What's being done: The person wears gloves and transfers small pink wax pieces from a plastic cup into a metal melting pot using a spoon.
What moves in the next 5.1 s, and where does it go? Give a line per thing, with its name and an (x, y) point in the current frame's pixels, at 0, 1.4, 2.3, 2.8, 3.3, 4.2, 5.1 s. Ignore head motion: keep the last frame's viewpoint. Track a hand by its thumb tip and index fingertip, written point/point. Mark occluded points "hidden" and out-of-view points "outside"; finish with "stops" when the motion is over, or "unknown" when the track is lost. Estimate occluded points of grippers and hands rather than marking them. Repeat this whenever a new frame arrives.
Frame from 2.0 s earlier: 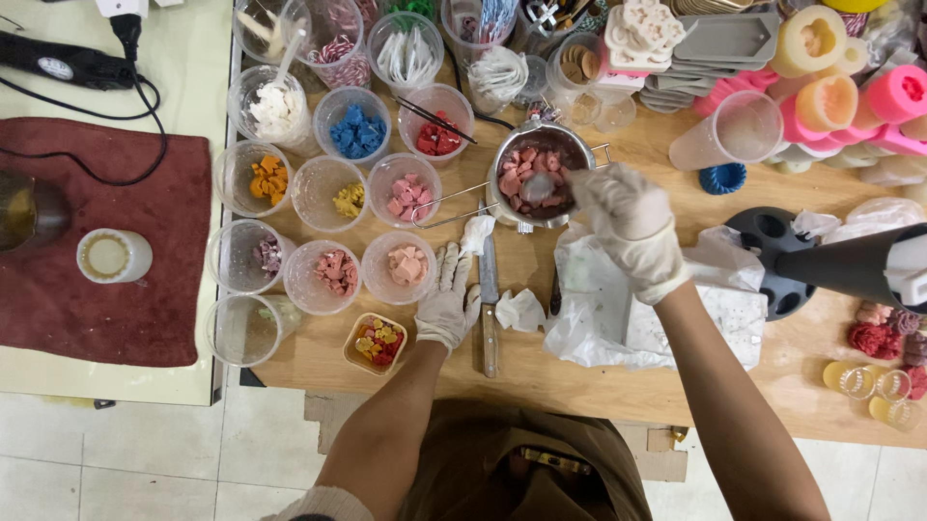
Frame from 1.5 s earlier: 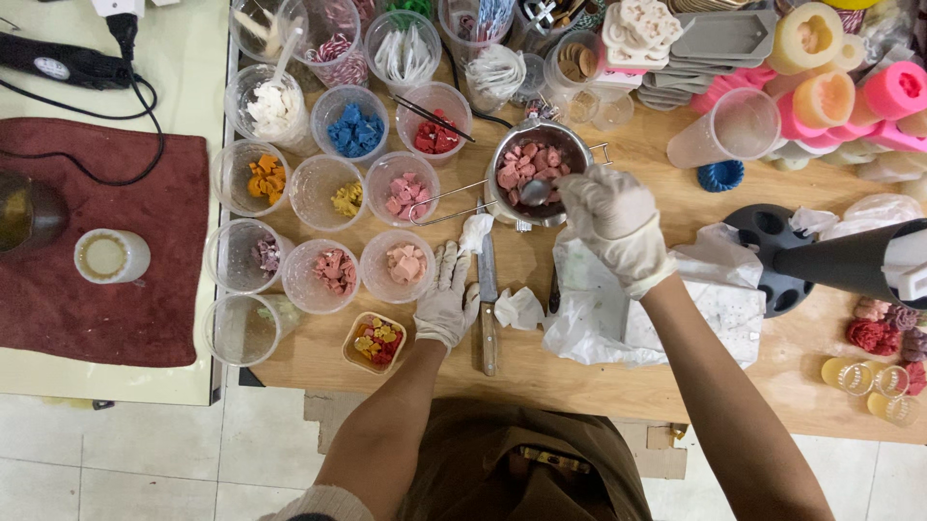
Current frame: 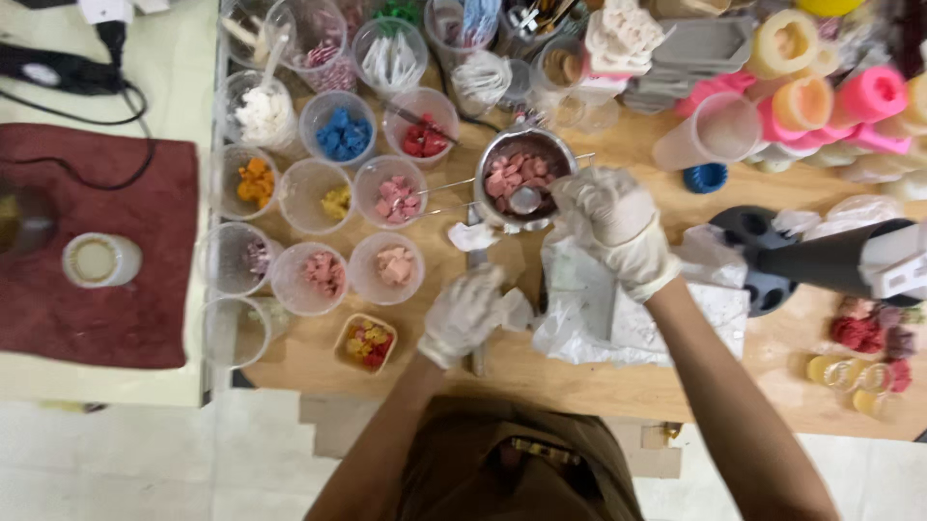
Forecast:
metal spoon: (539, 195) (548, 186) (536, 204) (542, 188) (525, 173) (538, 161) (554, 175)
left hand: (501, 311)/(495, 269) (495, 229)/(477, 159) (471, 281)/(464, 241) stops
right hand: (570, 198)/(564, 193) (572, 197)/(567, 187) (560, 238)/(544, 215) (582, 183)/(573, 187) (561, 201)/(552, 174) (565, 182)/(573, 187) (583, 161)/(572, 166)

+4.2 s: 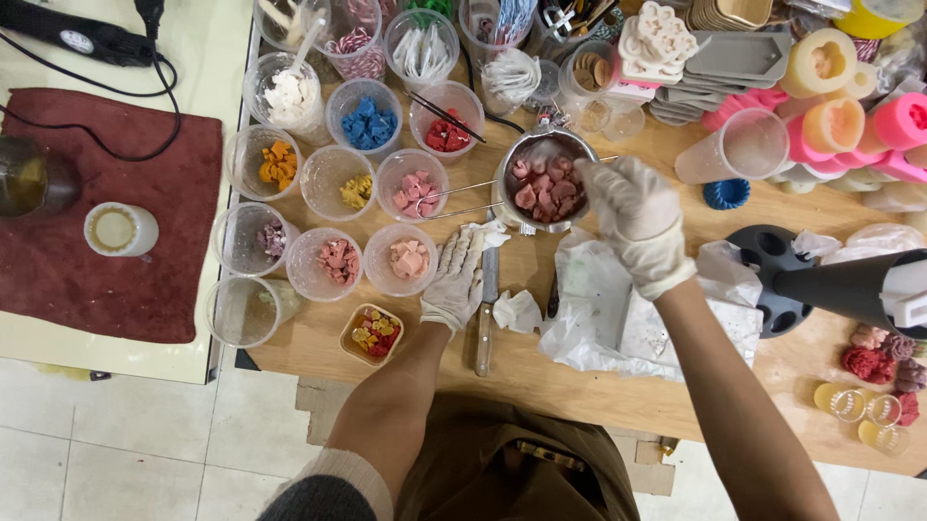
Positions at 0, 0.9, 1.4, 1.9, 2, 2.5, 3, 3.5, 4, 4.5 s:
metal spoon: (559, 159) (574, 175) (560, 189) (575, 181) (576, 173) (557, 161) (571, 162) (579, 173) (561, 161) (553, 170)
right hand: (585, 183)/(592, 188) (605, 162)/(593, 167) (589, 186)/(577, 173) (610, 168)/(599, 179) (615, 164)/(603, 183) (590, 195)/(577, 174) (592, 171)/(584, 164) (614, 159)/(604, 169) (587, 193)/(575, 173) (582, 185)/(576, 178)

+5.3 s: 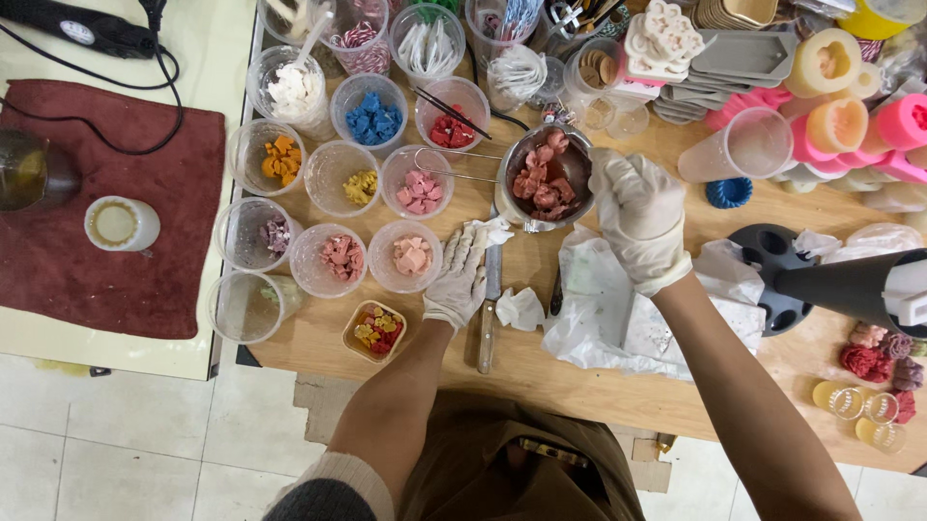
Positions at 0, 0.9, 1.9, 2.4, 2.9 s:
metal spoon: (577, 151) (581, 160) (580, 196) (562, 194) (563, 191)
right hand: (603, 171)/(603, 174) (598, 165)/(600, 171) (623, 217)/(621, 206) (599, 215)/(582, 200) (592, 211)/(578, 200)

